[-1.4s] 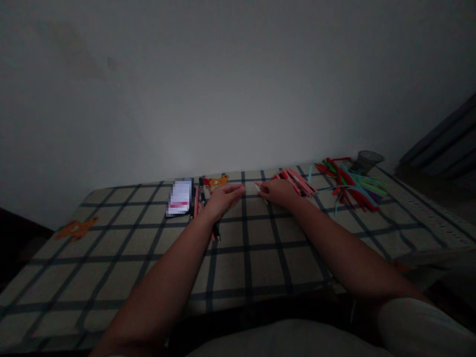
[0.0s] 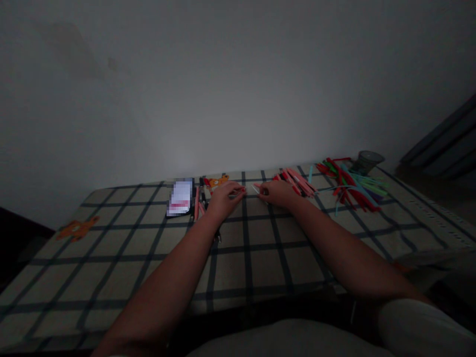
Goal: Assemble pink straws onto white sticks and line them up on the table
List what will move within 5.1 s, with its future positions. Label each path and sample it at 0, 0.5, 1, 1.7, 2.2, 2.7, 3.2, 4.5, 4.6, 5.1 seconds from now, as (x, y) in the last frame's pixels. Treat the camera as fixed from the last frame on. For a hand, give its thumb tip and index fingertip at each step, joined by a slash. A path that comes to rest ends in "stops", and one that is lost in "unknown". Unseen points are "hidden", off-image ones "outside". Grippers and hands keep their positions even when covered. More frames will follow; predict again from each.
thin white stick: (259, 191) (258, 191) (258, 190) (257, 194) (256, 187) (261, 178) (257, 182) (251, 191) (251, 191) (243, 187)
left hand: (245, 193)/(245, 190) (244, 191)/(243, 189) (243, 191)/(242, 189) (243, 190)/(242, 188) (240, 187)/(240, 183) (250, 196)/(252, 196) (250, 197)/(253, 201) (249, 197)/(251, 193) (249, 196)/(251, 194) (242, 190)/(244, 191)
right hand: (260, 194)/(264, 195) (261, 194)/(264, 195) (261, 195)/(263, 195) (262, 196)/(263, 197) (256, 191)/(252, 186) (259, 178)/(256, 180) (255, 181)/(252, 180) (253, 185)/(260, 191) (253, 185)/(258, 190) (265, 183)/(264, 186)

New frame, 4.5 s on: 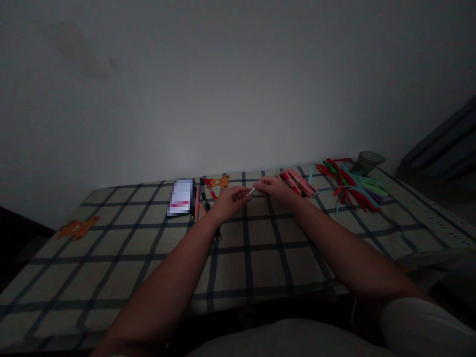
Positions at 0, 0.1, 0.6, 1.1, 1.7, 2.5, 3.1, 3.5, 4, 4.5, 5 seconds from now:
thin white stick: (251, 191) (251, 191) (243, 187) (243, 188) (244, 193) (244, 192) (244, 192) (244, 193) (244, 195) (240, 192) (235, 190)
pink straw tube: (241, 198) (240, 198) (234, 194) (234, 194) (235, 197) (235, 196) (235, 196) hidden hidden hidden (229, 192)
left hand: (250, 197)/(251, 193) (249, 196)/(251, 194) (243, 190)/(244, 191) (242, 191)/(245, 191) (242, 196)/(245, 194) (241, 194)/(244, 192) (241, 195)/(243, 192) (241, 195)/(245, 193) (242, 196)/(246, 194) (240, 194)/(243, 191) (234, 192)/(236, 189)
right hand: (253, 185)/(260, 191) (253, 185)/(258, 190) (266, 183)/(264, 186) (264, 190)/(265, 192) (264, 191)/(264, 192) (259, 190)/(260, 192) (259, 190)/(260, 192) (259, 192)/(258, 192) (257, 194)/(256, 195) (257, 189)/(262, 191) (260, 187)/(263, 187)

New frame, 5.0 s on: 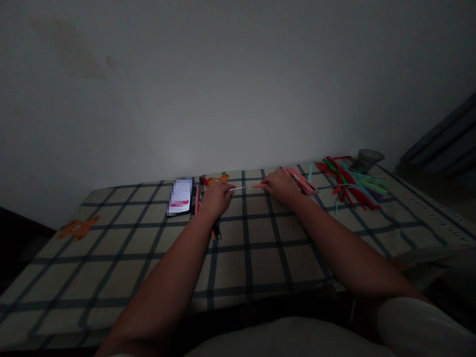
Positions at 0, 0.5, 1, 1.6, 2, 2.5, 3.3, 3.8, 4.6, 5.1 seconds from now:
pink straw tube: (228, 191) (229, 191) (230, 191) (231, 191) (231, 192) (232, 192) (238, 194) stops
pink straw tube: (262, 185) (258, 186) (258, 187) (257, 187) (255, 188) (254, 189) (250, 191) stops
left hand: (233, 191)/(235, 188) (234, 191)/(236, 188) (234, 191)/(236, 188) (235, 192)/(237, 189) (235, 192)/(237, 189) (236, 192)/(238, 189) (242, 194)/(243, 192) stops
right hand: (260, 186)/(263, 186) (257, 187)/(260, 188) (258, 187)/(260, 187) (258, 187)/(260, 188) (257, 188)/(258, 188) (256, 189)/(256, 189) (252, 192)/(252, 191) (253, 190)/(253, 190) (250, 193)/(253, 188) (251, 189)/(251, 189)

